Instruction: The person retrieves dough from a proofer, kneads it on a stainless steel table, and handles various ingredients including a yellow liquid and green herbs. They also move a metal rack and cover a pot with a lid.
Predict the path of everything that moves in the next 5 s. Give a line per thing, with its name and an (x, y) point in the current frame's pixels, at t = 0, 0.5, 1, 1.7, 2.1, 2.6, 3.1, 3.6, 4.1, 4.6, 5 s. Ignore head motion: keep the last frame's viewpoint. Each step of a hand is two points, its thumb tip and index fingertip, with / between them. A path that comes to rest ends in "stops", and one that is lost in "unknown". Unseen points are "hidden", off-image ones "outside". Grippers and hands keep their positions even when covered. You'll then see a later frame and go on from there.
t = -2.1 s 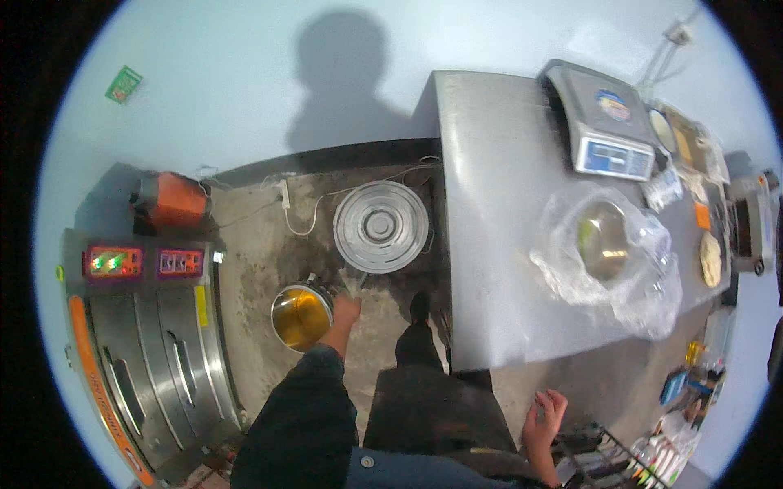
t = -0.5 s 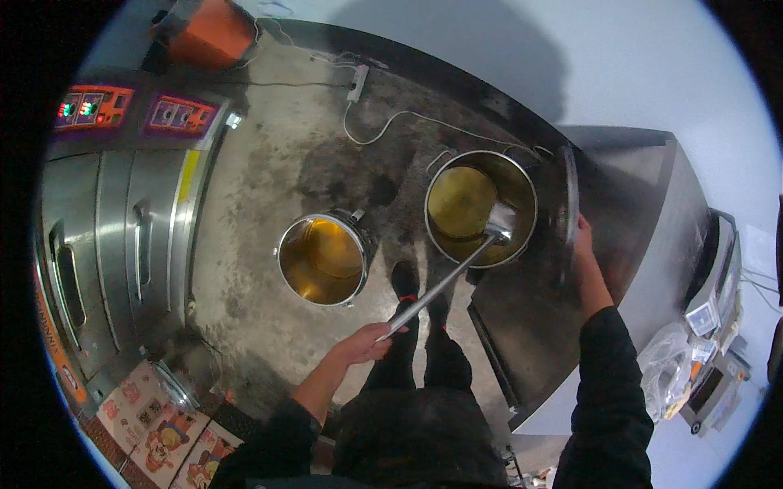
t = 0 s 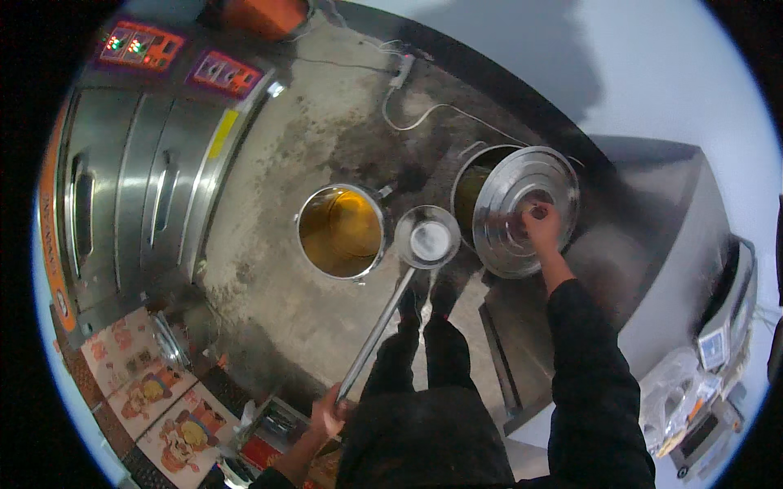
round steel pot lid: (526, 211) (502, 206) (499, 210) (499, 210) (499, 210) (499, 210) (499, 210) hidden hidden hidden hidden
long-handled steel ladle: (394, 300) (330, 286) (337, 277) (340, 262) (333, 279) stops
light green tie string: hidden hidden hidden hidden hidden (662, 410) (662, 410) (667, 408) (671, 401) (672, 407) (676, 388)
left hand: (345, 401)/(342, 387) (341, 362)/(331, 353) (342, 325)/(337, 320) (341, 288)/(342, 290) (328, 376)/(325, 367) (435, 417)/(434, 410) (637, 447)/(648, 434) (673, 419)/(671, 420) (680, 416)/(678, 423) (678, 410)/(678, 420) (686, 405)/(687, 401)
right hand: (525, 211)/(536, 202) (500, 206)/(518, 193) (493, 264)/(509, 248) (466, 432)/(480, 422) (457, 467)/(460, 463) (508, 470)/(510, 466) (624, 475)/(628, 470) (667, 440)/(673, 434) (683, 426)/(685, 423) (680, 432)/(687, 430) (686, 413)/(688, 412)

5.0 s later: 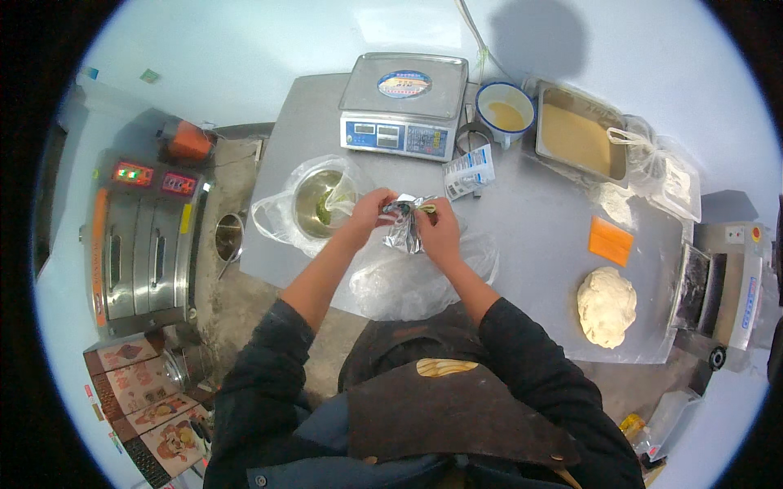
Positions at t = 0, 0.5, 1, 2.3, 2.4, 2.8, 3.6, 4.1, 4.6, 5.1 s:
silver foil bag of green herbs: (406, 225) (425, 226) (416, 229) (420, 245) (407, 248) (402, 269) (415, 275) (411, 250) (444, 258) (476, 258)
light green tie string: (425, 209) (428, 205) (427, 211) (444, 216) (424, 216) (430, 227) (443, 224) (409, 232) (457, 216) (504, 213)
left hand: (391, 200)/(401, 199) (417, 206)/(419, 200) (410, 199)/(420, 204) (396, 193)/(418, 210) (373, 188)/(401, 203) (356, 202)/(392, 220) (379, 217)/(410, 230) (352, 191)/(381, 209) (416, 198)/(440, 222) (456, 210)/(471, 230)
right hand: (419, 213)/(424, 210) (430, 199)/(436, 200) (431, 220)/(434, 221) (496, 228)/(481, 243) (552, 211)/(530, 228) (472, 307)/(511, 264) (477, 272)/(497, 283) (504, 286)/(509, 320) (565, 290)/(575, 308) (600, 225)/(598, 235)

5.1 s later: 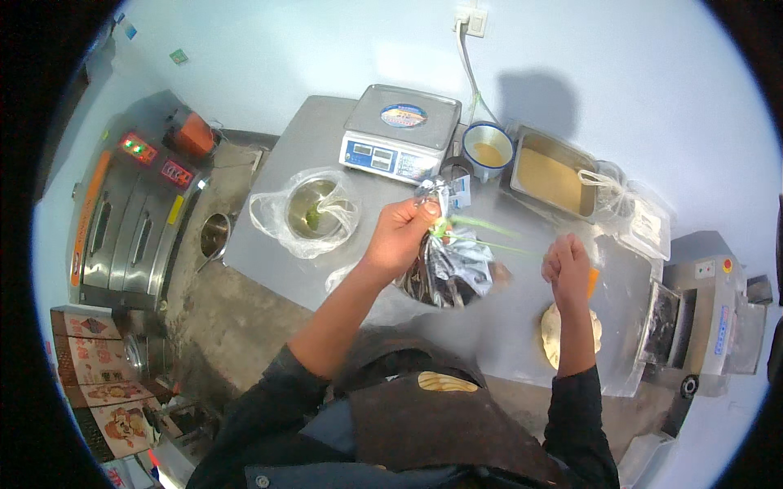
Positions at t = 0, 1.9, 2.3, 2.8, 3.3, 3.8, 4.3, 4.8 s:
silver foil bag of green herbs: (448, 259) (390, 253) (383, 249) (369, 245) (325, 264) (322, 261) (324, 258) (329, 256)
light green tie string: (477, 232) (516, 190) (478, 223) stops
left hand: (435, 204)/(445, 225) (373, 236)/(381, 228) (366, 224)/(376, 234) (365, 250)/(367, 244) (307, 259)/(316, 266) (318, 263)/(322, 265) (316, 261)/(325, 266) (323, 268)/(330, 275)
right hand: (561, 241)/(558, 250) (527, 178)/(531, 176) (383, 233)/(389, 232) (384, 200)/(379, 208) (347, 289)/(359, 255) (343, 258)/(352, 266) (338, 245)/(353, 259) (346, 245)/(356, 257)

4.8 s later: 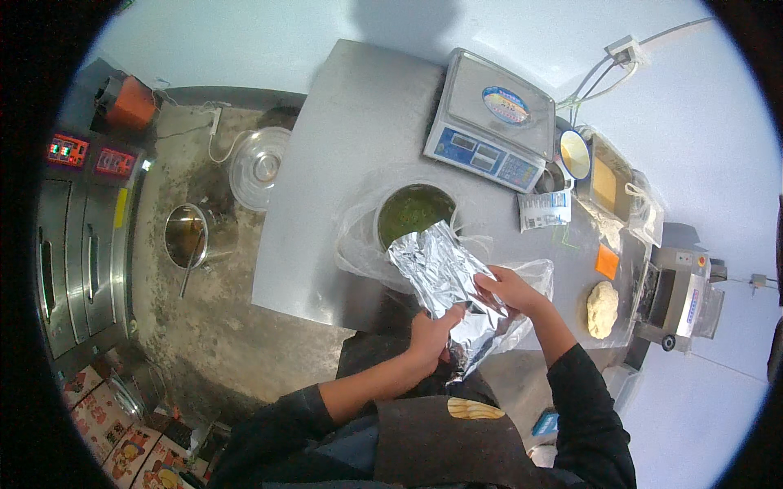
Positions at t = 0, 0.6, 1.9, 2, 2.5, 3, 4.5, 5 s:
silver foil bag of green herbs: (449, 289) (445, 279) (438, 283) (438, 285) (437, 286) (448, 288) (520, 275) (538, 301)
light green tie string: (563, 237) (563, 237) (563, 237) (563, 237) (563, 237) (563, 237) (563, 237) (560, 213)
left hand: (461, 311)/(456, 311) (452, 306)/(446, 302) (417, 288)/(427, 289) (416, 288)/(426, 290) (418, 289)/(427, 295) (433, 300)/(432, 300) (509, 256)/(505, 261) (535, 264)/(531, 265)
right hand: (477, 277)/(475, 281) (474, 279)/(474, 275) (454, 259)/(459, 267) (454, 258)/(459, 266) (460, 259)/(465, 270) (475, 269)/(473, 275) (563, 221)/(565, 218) (571, 219)/(564, 221)

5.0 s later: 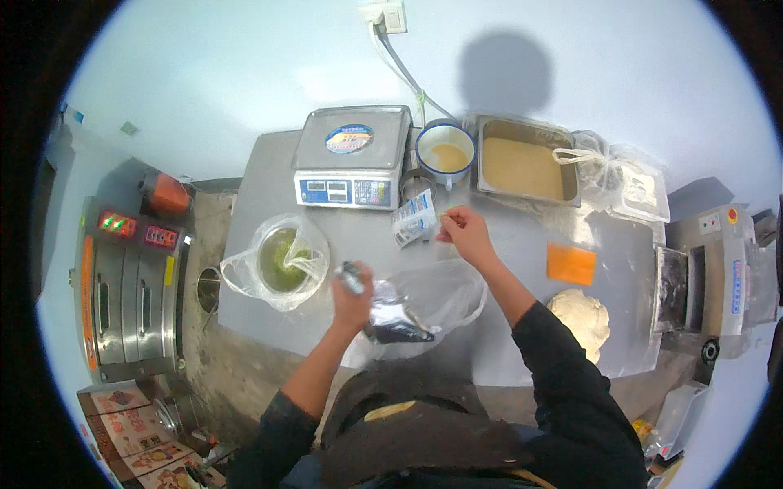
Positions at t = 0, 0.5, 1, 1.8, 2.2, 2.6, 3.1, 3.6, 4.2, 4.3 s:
silver foil bag of green herbs: (387, 312) (428, 340) (441, 435) (572, 404) (608, 337) (634, 388) (581, 325) (594, 445) (523, 337) (518, 329)
light green tie string: (442, 214) (430, 296) (411, 373) (615, 367) (607, 377) (577, 352) (617, 327) (631, 231) (533, 336) (522, 342)
left hand: (366, 269)/(367, 272) (421, 270)/(418, 293) (429, 372)/(404, 387) (590, 360)/(572, 358) (591, 279)/(591, 309) (641, 325)/(633, 341) (562, 310)/(555, 312) (661, 377)/(644, 379) (509, 259)/(512, 268) (496, 266)/(505, 281)
right hand: (447, 216)/(446, 221) (442, 305)/(449, 300) (401, 412)/(392, 409) (664, 363)/(647, 368) (615, 402)/(602, 404) (584, 363)/(580, 371) (614, 393)/(604, 397) (567, 309)/(574, 287) (609, 307)/(591, 333) (585, 299)/(576, 328)

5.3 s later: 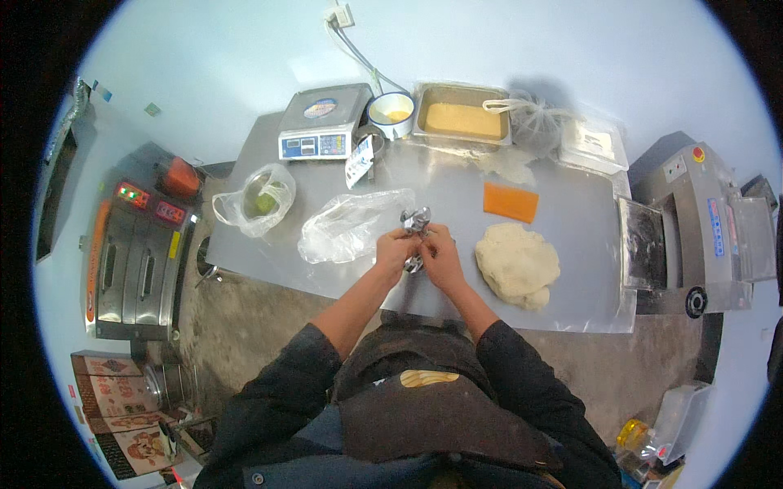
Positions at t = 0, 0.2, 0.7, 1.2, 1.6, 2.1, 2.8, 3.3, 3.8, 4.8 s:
silver foil bag of green herbs: (415, 238) (420, 245) (419, 236) (409, 260) (414, 268) (430, 265) (436, 266) (433, 262) (453, 245) (462, 253)
light green tie string: (422, 235) (420, 248) (422, 259) (424, 270) (425, 279) (435, 317) (454, 277) (466, 263) (450, 249) (446, 273)
left hand: (419, 238)/(421, 234) (415, 254)/(417, 259) (427, 273)/(425, 269) (438, 281)/(437, 278) (437, 287)/(438, 285) (434, 274)/(432, 274) (447, 288)/(443, 277) (432, 278)/(438, 265) (443, 251)/(441, 252) (456, 243)/(452, 243)
right hand: (422, 245)/(425, 245) (423, 246)/(428, 247) (429, 244)/(434, 246) (425, 260)/(433, 261) (427, 272)/(437, 271) (436, 276)/(445, 282) (462, 274)/(466, 277) (449, 241)/(455, 252) (427, 272)/(428, 269) (447, 285)/(442, 289)

